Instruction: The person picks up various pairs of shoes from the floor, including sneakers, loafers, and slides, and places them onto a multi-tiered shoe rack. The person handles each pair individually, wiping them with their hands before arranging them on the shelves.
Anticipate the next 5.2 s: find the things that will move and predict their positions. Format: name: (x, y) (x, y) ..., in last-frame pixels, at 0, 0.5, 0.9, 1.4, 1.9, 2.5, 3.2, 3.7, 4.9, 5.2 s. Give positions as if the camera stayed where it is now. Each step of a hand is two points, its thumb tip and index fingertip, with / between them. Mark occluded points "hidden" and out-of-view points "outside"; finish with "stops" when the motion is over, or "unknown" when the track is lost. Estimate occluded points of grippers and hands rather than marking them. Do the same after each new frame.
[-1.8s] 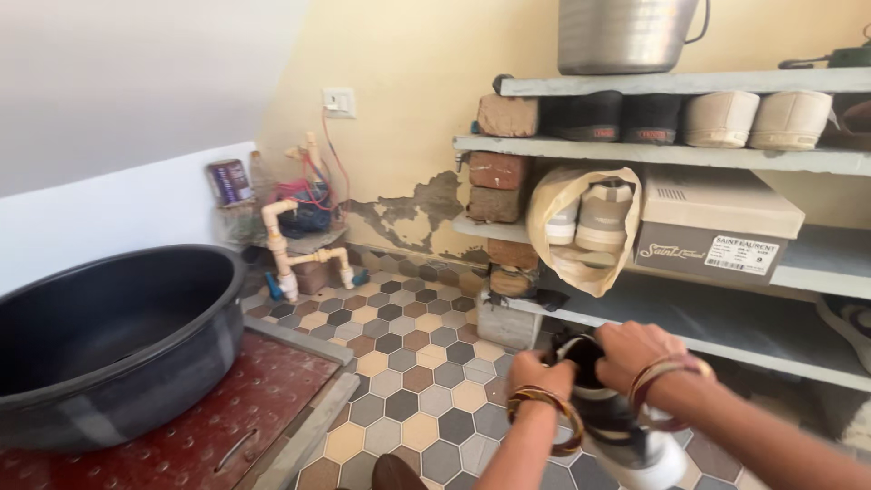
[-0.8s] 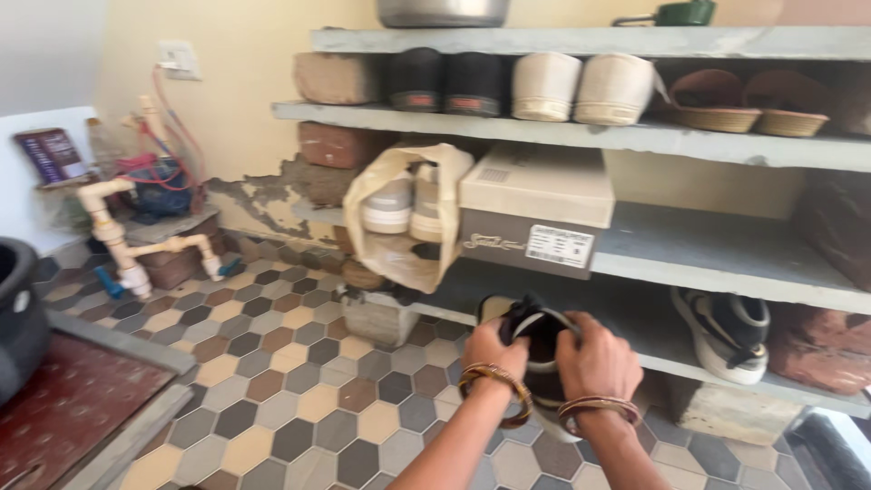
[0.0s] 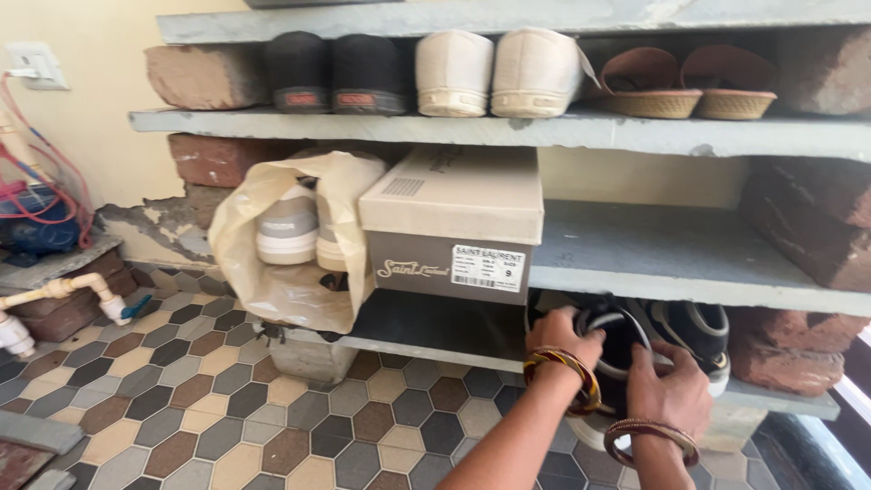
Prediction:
black and white sneaker: (608, 354) (604, 348) (609, 342) (606, 339) (608, 334) (605, 337) (631, 330) (638, 328) hidden hidden
left hand: (601, 332)/(581, 321) (597, 318)/(573, 320) (611, 315)/(590, 313) (606, 319)/(576, 329) (615, 349)/(581, 339) (587, 373)/(589, 341) (661, 362)/(607, 315) (661, 355)/(614, 313) (380, 434)/(368, 426) outside
right hand: (639, 347)/(655, 347) (564, 386)/(653, 358) (586, 371)/(638, 364) (588, 370)/(629, 360) (602, 351)/(635, 349) (588, 356)/(635, 355) (638, 369)/(736, 358) (642, 357)/(733, 348) (381, 393)/(386, 382) outside

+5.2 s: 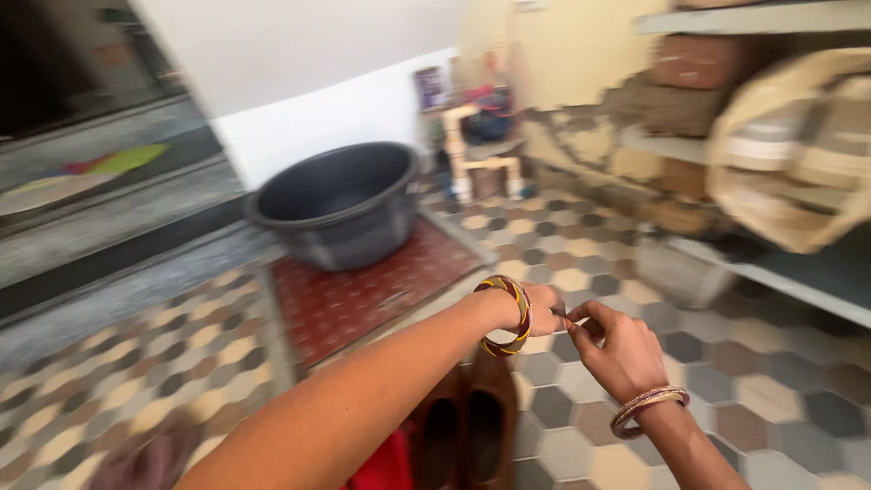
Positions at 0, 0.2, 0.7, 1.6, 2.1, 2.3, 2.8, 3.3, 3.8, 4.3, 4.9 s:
brown leather loafer: (490, 422) (490, 422) (490, 422) (490, 422) (478, 421) (458, 399) (449, 359) (460, 362) (435, 344) (462, 312) (468, 328)
left hand: (564, 329)/(557, 321) (472, 328)/(463, 324) (354, 372)/(356, 359) (385, 419)/(389, 408) (411, 410)/(418, 407) (410, 389)/(404, 410) (397, 359)/(453, 380) (416, 378)/(451, 374) (390, 334)/(429, 344) (425, 340)/(450, 333) (418, 310)/(476, 308)
right hand: (574, 329)/(573, 323) (475, 331)/(477, 325) (352, 383)/(352, 358) (422, 438)/(440, 419) (479, 472)/(469, 464) (463, 401)/(452, 387) (429, 405)/(440, 380) (445, 317)/(468, 264) (472, 368)/(491, 336) (395, 410)/(389, 345) (447, 406)/(493, 330)

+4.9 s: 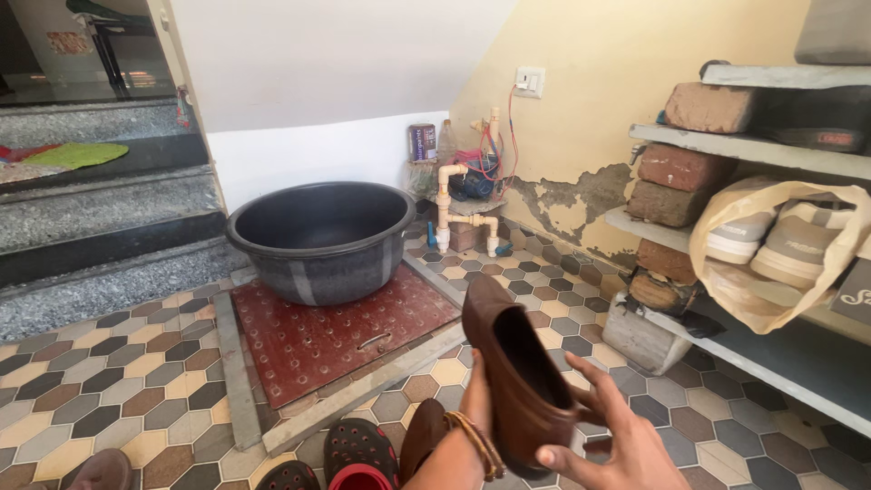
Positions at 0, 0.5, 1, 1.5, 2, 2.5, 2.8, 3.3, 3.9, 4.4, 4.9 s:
brown leather loafer: (514, 370) (686, 401) outside outside outside outside outside outside outside outside hidden
left hand: (474, 350)/(527, 351) (625, 368)/(626, 409) outside outside outside outside outside outside outside (842, 381)/(816, 373) (607, 368)/(602, 366)
right hand: (541, 447)/(566, 375) (705, 402)/(737, 412) outside outside outside outside outside outside outside outside (637, 365)/(640, 362)

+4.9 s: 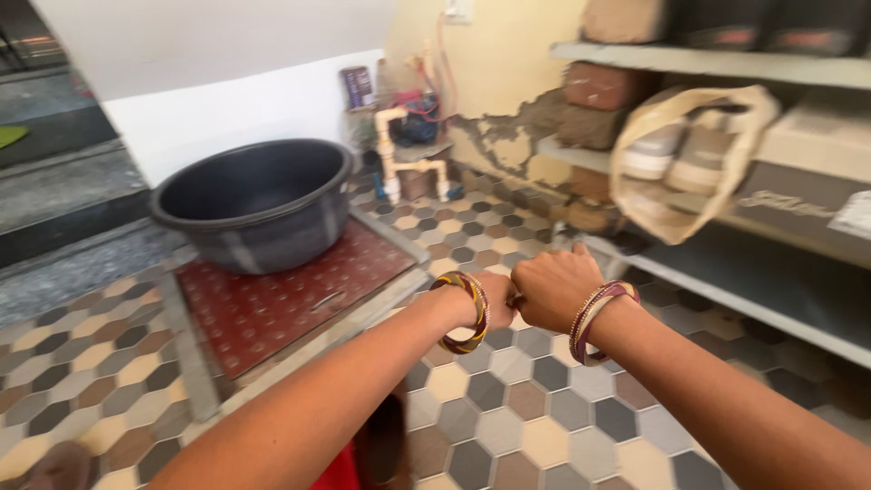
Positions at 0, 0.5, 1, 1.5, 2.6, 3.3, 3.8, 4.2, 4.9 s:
brown leather loafer: (384, 438) (384, 438) (393, 398) (385, 365) (406, 326) (405, 355) (377, 317) (433, 322) (447, 352)
left hand: (510, 312)/(511, 309) (373, 370)/(378, 361) (369, 361)/(367, 369) (336, 315)/(387, 323) (382, 301)/(423, 301) (370, 269)/(419, 269) (300, 244)/(352, 243) (368, 262)/(402, 266) (433, 345)/(446, 328)
right hand: (529, 306)/(534, 302) (396, 381)/(416, 363) (417, 405)/(417, 385) (421, 387)/(418, 354) (381, 392)/(373, 328) (388, 316)/(395, 257) (487, 357)/(490, 322) (467, 361)/(475, 349) (468, 283)/(478, 264)

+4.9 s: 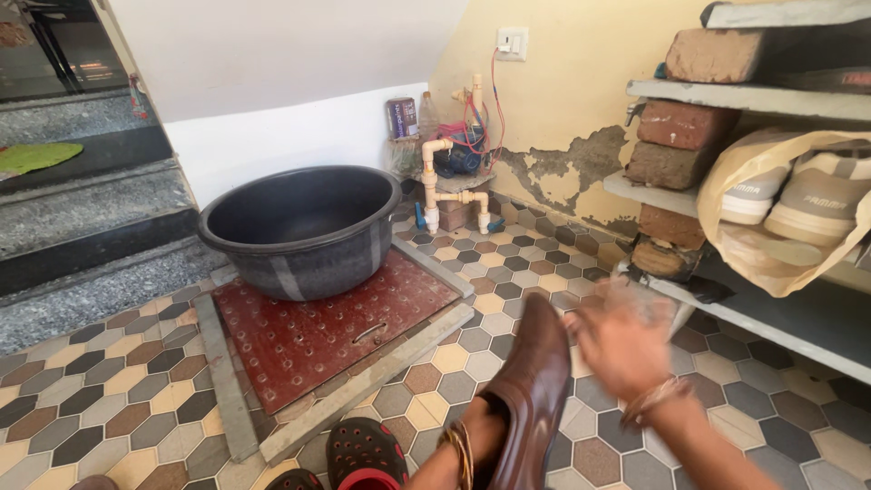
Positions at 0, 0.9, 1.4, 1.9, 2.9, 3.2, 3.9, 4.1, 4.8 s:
brown leather loafer: (528, 395) (524, 393) (533, 397) (535, 400) (493, 354) (536, 367) (707, 391) (777, 396) outside
left hand: (514, 387)/(522, 368) (480, 401)/(474, 362) (487, 413)/(481, 370) (506, 399)/(497, 360) (490, 352)/(451, 349) (524, 340)/(511, 351) (646, 355)/(637, 374) (703, 359)/(689, 370) outside
right hand: (570, 323)/(576, 303) (582, 397)/(559, 335) (582, 342)/(591, 297) (550, 359)/(547, 315) (536, 422)/(557, 410) (561, 402)/(576, 389) (771, 415)/(799, 400) outside outside

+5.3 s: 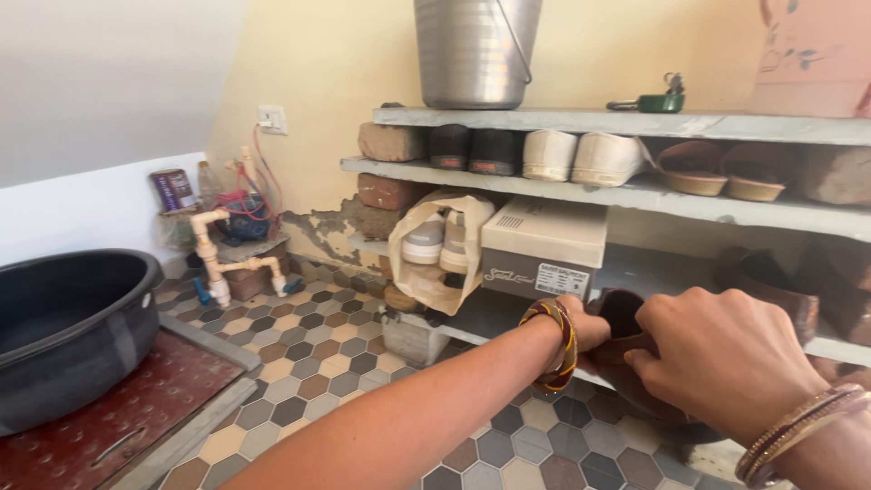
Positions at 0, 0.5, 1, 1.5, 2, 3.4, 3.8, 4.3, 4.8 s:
brown leather loafer: (765, 286) (765, 286) (765, 286) (765, 286) (765, 286) (763, 238) (775, 237) (773, 246) (770, 239)
brown leather loafer: (626, 347) (676, 292) (686, 292) (716, 298) (712, 269) (731, 274) (741, 269) stops
left hand: (605, 340)/(602, 339) (643, 284)/(629, 278) (661, 293)/(647, 283) (693, 289)/(677, 290) (722, 329)/(710, 279) (765, 322)/(713, 271) (794, 318)/(727, 267) (768, 318)/(724, 266) (775, 320)/(748, 274)
right hand: (647, 357)/(675, 353) (667, 327)/(707, 345) (677, 326)/(710, 339) (710, 312)/(738, 324) (717, 291)/(741, 300) (777, 296)/(788, 287) (803, 301)/(817, 291) (809, 306)/(814, 283) (800, 303)/(811, 283)

